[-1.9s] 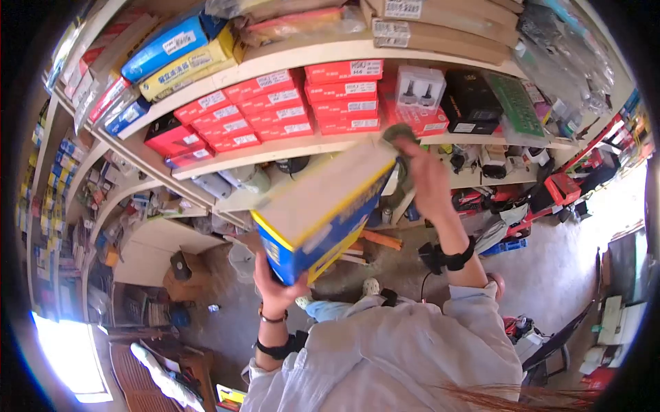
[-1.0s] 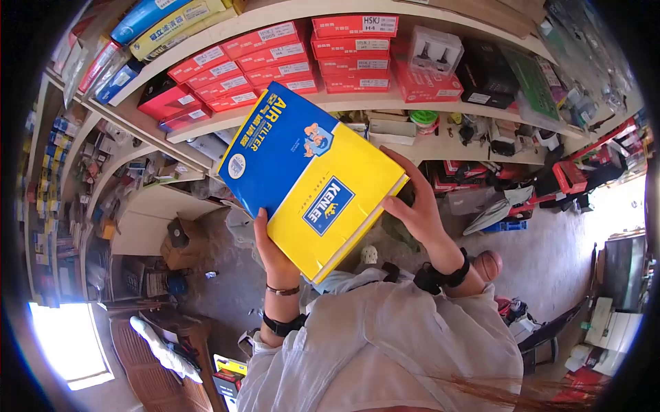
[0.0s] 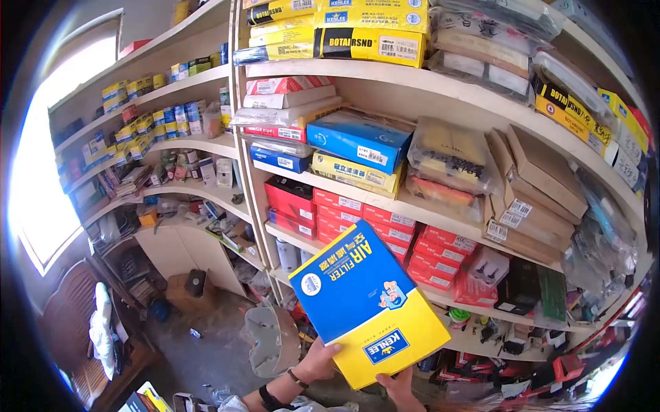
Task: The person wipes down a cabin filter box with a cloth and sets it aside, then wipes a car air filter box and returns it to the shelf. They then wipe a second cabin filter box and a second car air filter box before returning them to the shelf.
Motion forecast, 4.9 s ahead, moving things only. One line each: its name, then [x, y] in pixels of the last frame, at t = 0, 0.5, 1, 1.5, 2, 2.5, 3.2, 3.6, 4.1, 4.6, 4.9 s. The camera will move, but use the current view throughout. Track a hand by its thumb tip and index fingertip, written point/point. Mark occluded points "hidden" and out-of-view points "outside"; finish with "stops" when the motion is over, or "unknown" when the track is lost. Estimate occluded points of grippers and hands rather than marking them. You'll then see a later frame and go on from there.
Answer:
thick blue and yellow Kenlee air filter box: [368, 304] [440, 206] [314, 135] [343, 114] [351, 121] stops
flat blue air filter box with yellow edges: [357, 173] [357, 173] [357, 173] [357, 173] [357, 173] [357, 173] [368, 176] [362, 181] [358, 182] [350, 188] [343, 196]
green cloth: hidden hidden [333, 182] [359, 180] [378, 180] [393, 179] [405, 215] [393, 204] [397, 197] [405, 180] [404, 181]
left hand: [337, 342]/[346, 329] [294, 311]/[299, 297] [250, 288]/[255, 283] [249, 275]/[253, 272] [288, 213]/[290, 190] [327, 169]/[334, 150] [324, 171]/[332, 153] [323, 184]/[330, 164] [299, 164]/[320, 177] [297, 169]/[307, 171] [284, 184]/[294, 186]
right hand: [375, 374]/[393, 345] [402, 327]/[436, 293] [336, 192]/[336, 140] [359, 142]/[366, 113] [368, 170]/[371, 154] [385, 174]/[390, 174] [390, 167]/[397, 167] [373, 160]/[374, 159] [370, 155]/[376, 153] [378, 143]/[382, 147] [377, 145]/[381, 148]

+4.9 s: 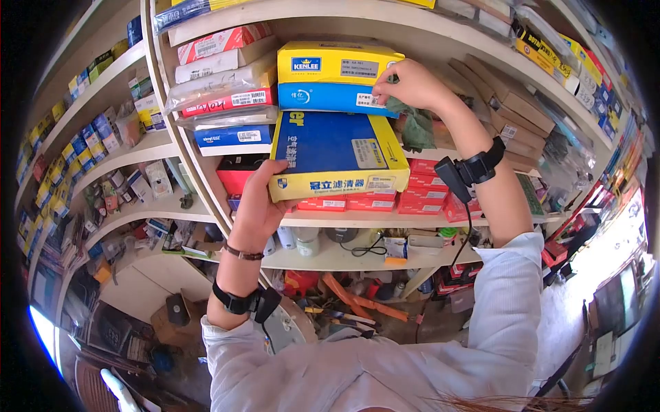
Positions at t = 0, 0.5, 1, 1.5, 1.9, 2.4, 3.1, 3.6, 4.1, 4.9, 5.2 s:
flat blue air filter box with yellow edges: [336, 154] [323, 209] [306, 264] [317, 289] [346, 286] [398, 280] [404, 280] [400, 275] [411, 272] [411, 262] [405, 265]
green cloth: [415, 124] [406, 145] [381, 216] [313, 264] [321, 298] [377, 315] [400, 319] [396, 302] [408, 266] [416, 268] [404, 301]
light blue box: [335, 98] [328, 118] [333, 121] stops
left hand: [279, 162]/[288, 160] [242, 251]/[263, 236] [267, 313]/[261, 281] [273, 326]/[277, 299] [304, 330]/[301, 296] [371, 338]/[355, 301] [390, 339]/[368, 301] [387, 338]/[361, 300] [397, 333]/[373, 294] [403, 330]/[374, 292] [395, 331]/[365, 295]
right hand: [377, 90]/[377, 92] [369, 108]/[370, 110] [363, 167]/[352, 163] [323, 290]/[314, 260] [341, 343]/[324, 301] [407, 352]/[384, 311] [427, 350]/[408, 320] [427, 337]/[405, 302] [428, 309]/[415, 265] [439, 310]/[426, 267] [435, 336]/[411, 302]

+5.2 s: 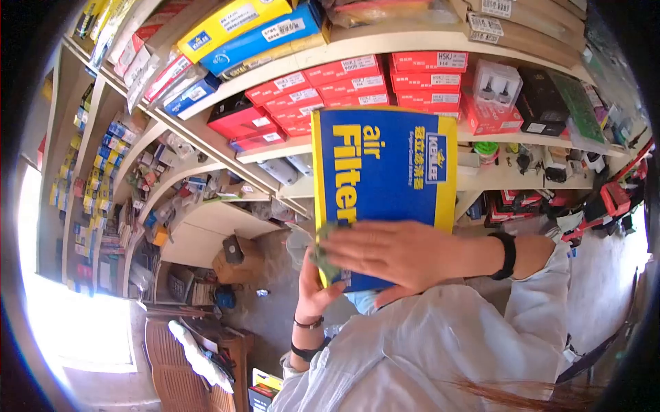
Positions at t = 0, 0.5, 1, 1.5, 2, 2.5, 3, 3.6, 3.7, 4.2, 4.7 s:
flat blue air filter box with yellow edges: [384, 196] [347, 169] [329, 170] [305, 190] [314, 194] [328, 187] [308, 187] [308, 187] [323, 192] [337, 198] [339, 193]
green cloth: [326, 252] [332, 245] [418, 197] [348, 266] [369, 267] [342, 286] [350, 271] [356, 271] [342, 252] [342, 256] [349, 264]
left hand: [342, 284]/[319, 234] [324, 261]/[307, 220] [326, 275]/[322, 233] [315, 268]/[325, 239] [311, 266]/[324, 237] [321, 257]/[333, 236] [316, 256]/[323, 231] [308, 275]/[318, 236] [325, 279]/[334, 238] [321, 283]/[336, 242] [314, 292]/[335, 242]
right hand: [376, 307]/[332, 256] [358, 312]/[336, 258] [420, 211]/[418, 189] [372, 269]/[358, 261] [375, 280]/[364, 270] [356, 301]/[342, 298] [362, 285]/[346, 277] [363, 285]/[341, 271] [360, 268]/[340, 248] [361, 266]/[347, 251] [368, 277]/[354, 263]

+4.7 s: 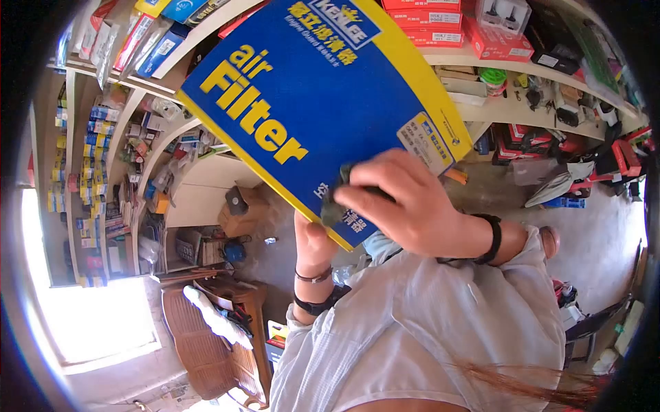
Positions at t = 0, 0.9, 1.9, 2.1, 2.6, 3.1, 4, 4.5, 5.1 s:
flat blue air filter box with yellow edges: [325, 113] [324, 106] [315, 118] [341, 122] [338, 118] [330, 114] [331, 124] [343, 134] [334, 115]
green cloth: [340, 196] [343, 216] [356, 218] [334, 162] [322, 164] [330, 165] [371, 134] [370, 138] [369, 122]
left hand: [303, 234]/[327, 173] [295, 226]/[328, 165] [305, 216]/[321, 176] [330, 219]/[340, 181] [343, 218]/[339, 182] [345, 217]/[336, 176] [338, 217]/[337, 182] [348, 228]/[340, 186] [344, 210]/[339, 176]
right hand: [366, 211]/[346, 193] [365, 229]/[347, 213] [379, 232]/[362, 213] [357, 169]/[345, 152] [349, 174]/[334, 156] [354, 174]/[339, 156] [389, 152]/[383, 134] [388, 149]/[384, 135] [385, 132]/[382, 118]

